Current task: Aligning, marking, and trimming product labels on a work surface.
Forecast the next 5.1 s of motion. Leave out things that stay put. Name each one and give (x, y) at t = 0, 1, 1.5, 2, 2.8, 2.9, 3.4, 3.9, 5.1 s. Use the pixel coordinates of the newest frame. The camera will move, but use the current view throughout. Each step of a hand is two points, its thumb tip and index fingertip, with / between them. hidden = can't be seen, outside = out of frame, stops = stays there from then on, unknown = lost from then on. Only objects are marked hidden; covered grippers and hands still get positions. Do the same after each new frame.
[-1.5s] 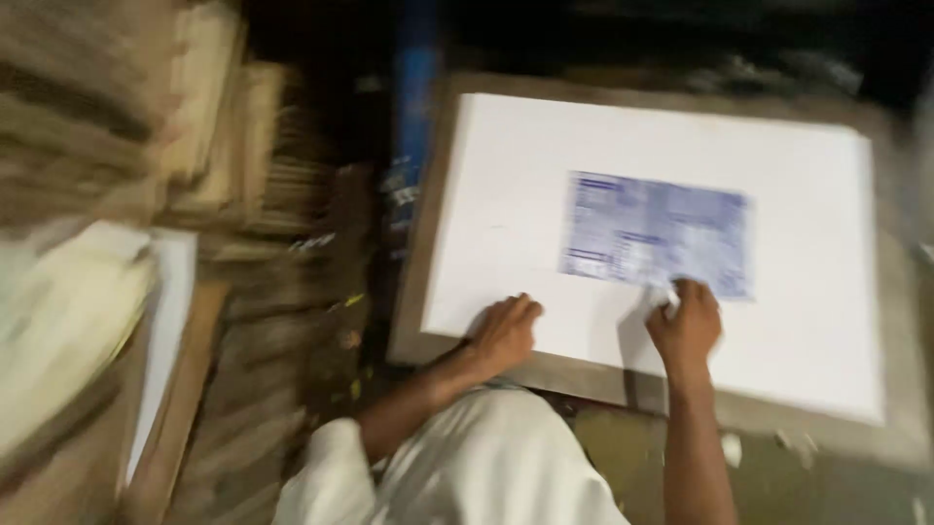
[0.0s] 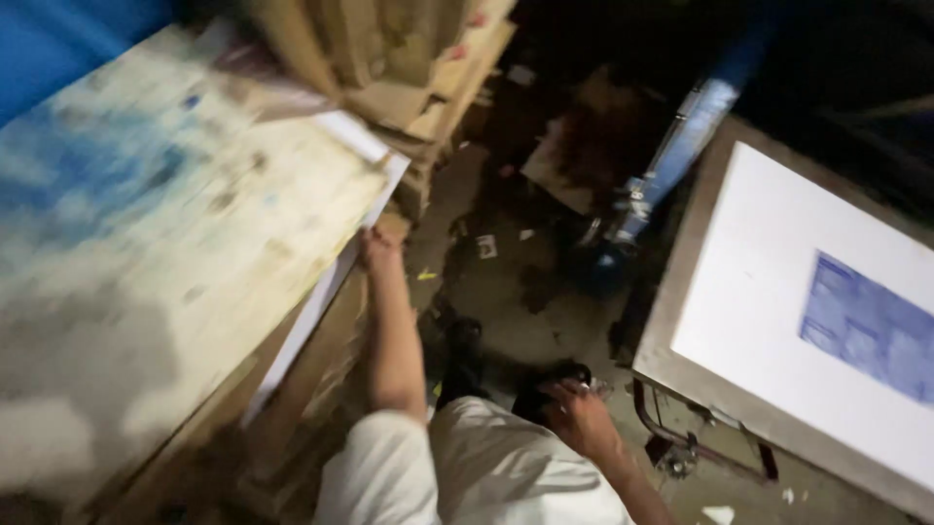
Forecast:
smudged white card sheet: (321, 299) (736, 282) (790, 296) (847, 340) outside (932, 437) (863, 421) (866, 421) outside
left hand: (361, 218)/(372, 226) (670, 374)/(667, 367) (616, 63)/(610, 60) outside (791, 370)/(800, 359) (794, 415)/(803, 405) (882, 519)/(893, 515) (689, 457)/(685, 447) (579, 375)/(577, 373)
right hand: (549, 412)/(545, 386) (798, 327)/(797, 308) (787, 454)/(783, 450) unknown

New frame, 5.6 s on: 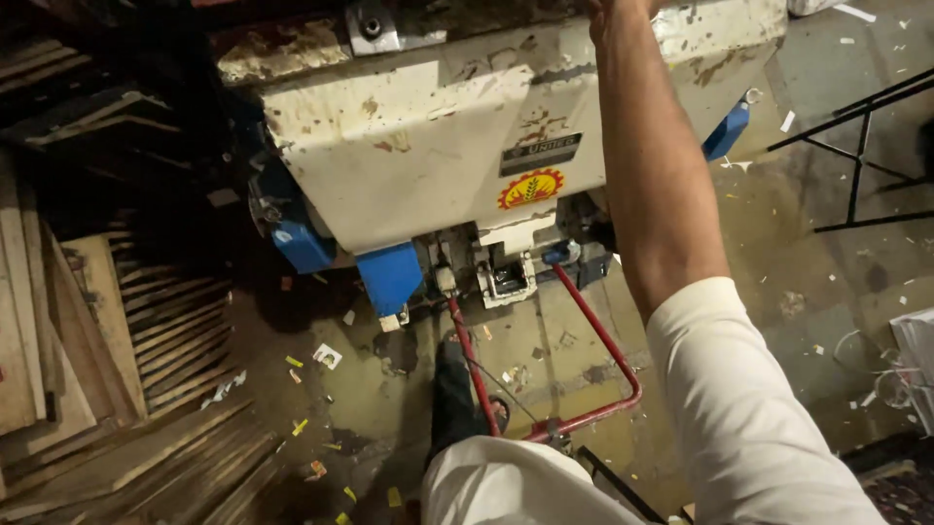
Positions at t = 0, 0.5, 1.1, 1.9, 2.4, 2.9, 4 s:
smudged white card sheet: (564, 87) (519, 43) (617, 327) (739, 301) (350, 456) (257, 485) outside
right hand: outside (618, 30)/(615, 50) (703, 448)/(711, 428) (797, 491)/(812, 466) (518, 424)/(517, 417) (349, 385)/(356, 373) (201, 429)/(191, 414)

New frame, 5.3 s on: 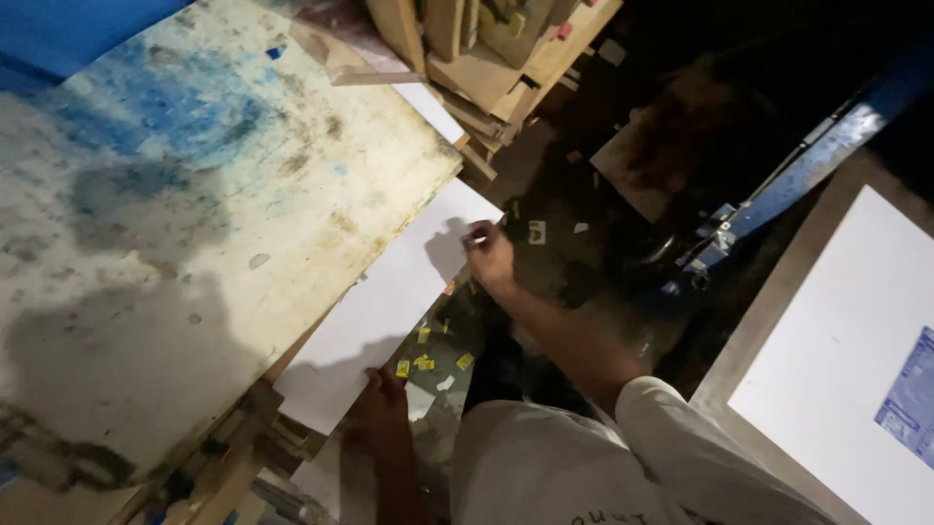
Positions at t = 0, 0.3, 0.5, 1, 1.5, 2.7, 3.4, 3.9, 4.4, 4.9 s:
smudged white card sheet: (382, 299) (385, 297) (401, 286) (440, 207) stops
blue carbon paper sheet: (911, 394) (911, 394) (911, 394) (911, 394) (911, 394) outside outside outside outside outside
left hand: (384, 373)/(373, 378) (379, 379)/(363, 380) (376, 360)/(383, 355) (433, 360)/(436, 364) (554, 328)/(549, 324) outside outside outside outside outside
right hand: (465, 237)/(471, 226) (460, 239)/(466, 230) (472, 235)/(476, 225) (459, 236)/(459, 223) (648, 417)/(642, 396) outside outside outside outside outside

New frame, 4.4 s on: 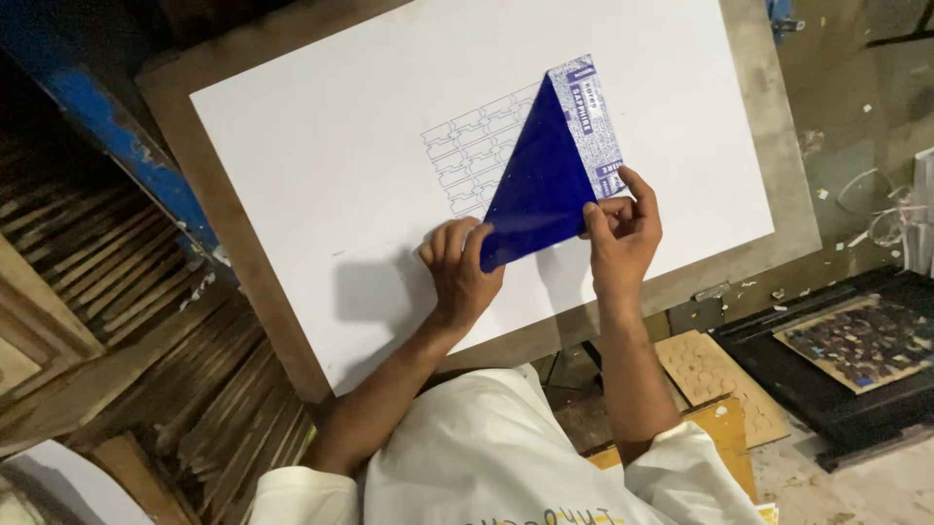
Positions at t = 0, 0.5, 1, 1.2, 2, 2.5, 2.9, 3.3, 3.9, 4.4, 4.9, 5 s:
blue carbon paper sheet: (555, 168) (499, 153) (484, 149) (479, 148) (480, 142) (410, 268) (435, 238) (440, 315) (482, 486) outside outside outside
left hand: (500, 250)/(490, 232) (480, 232)/(481, 216) (482, 232)/(476, 215) (476, 223)/(475, 212) (447, 231)/(446, 227) (350, 339)/(310, 307) (420, 343)/(417, 312) (366, 369)/(370, 362) outside outside outside outside
right hand: (587, 205)/(616, 170) (573, 248)/(576, 230) (551, 216)/(530, 207) (563, 201)/(545, 193) (604, 196)/(605, 185) (502, 304)/(485, 285) (552, 361)/(550, 309) (488, 439)/(526, 400) outside outside outside outside

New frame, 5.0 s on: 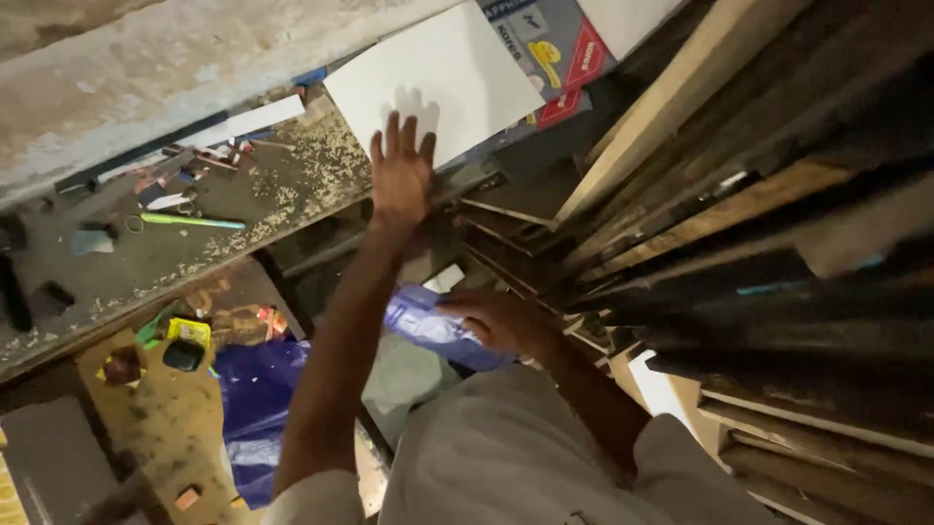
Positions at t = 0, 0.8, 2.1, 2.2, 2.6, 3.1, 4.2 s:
blue carbon paper sheet: (441, 327) (253, 494) (279, 450) (287, 448) (287, 443) (231, 437) (400, 194)
dark blue carbon paper sheet: (263, 416) (263, 416) (279, 457) (288, 455) (290, 453) (227, 446) (405, 199)
carbon paper box lid with white sheet: (467, 80) (467, 80) (467, 80) (467, 80) (467, 80) (467, 80) outside
left hand: (417, 168)/(424, 134) outside (288, 486)/(301, 464) (286, 488)/(298, 463) (288, 490)/(299, 468) (272, 468)/(270, 460) (339, 5)/outside
right hand: (462, 327)/(435, 309) (265, 465)/(213, 461) (258, 437)/(244, 420) (264, 433)/(250, 414) (279, 425)/(263, 407) (283, 410)/(267, 395) (439, 205)/(450, 158)

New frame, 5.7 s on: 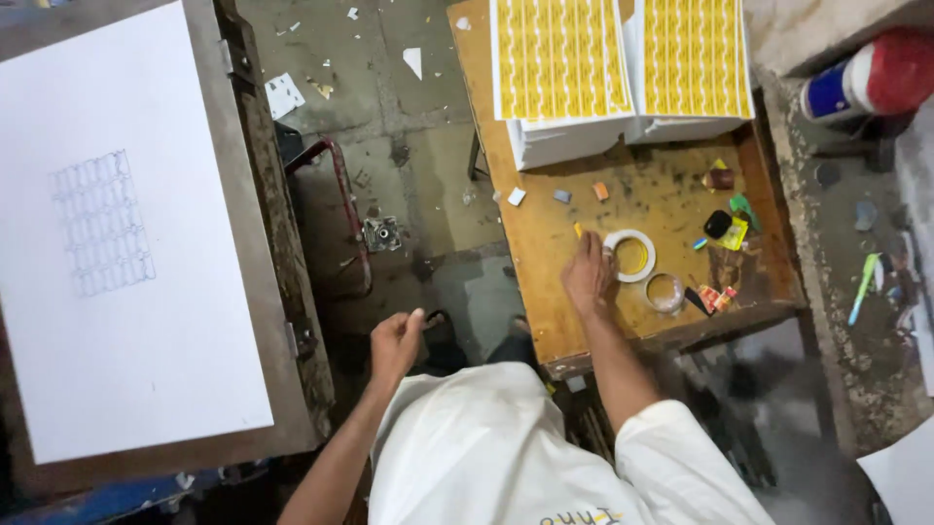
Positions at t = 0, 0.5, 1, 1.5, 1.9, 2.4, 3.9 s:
yellow utility knife: (581, 236) (613, 242) (489, 15) (170, 166) (183, 162) (185, 141) (249, 137)
yellow label sheet: (559, 51) (554, 28) (311, 15) (105, 231) (110, 235) (103, 228) (195, 211)
left hand: (420, 311)/(416, 329) (509, 100)/(494, 115) (252, 83)/(253, 79) (119, 302)/(119, 302) (119, 218)/(75, 213) (101, 175)/(49, 172) (195, 150)/(145, 145)
right hand: (577, 259)/(587, 234) (606, 231)/(615, 224) outside (127, 160)/(111, 157) (126, 159)/(122, 155) (115, 134)/(108, 130) (211, 131)/(169, 127)

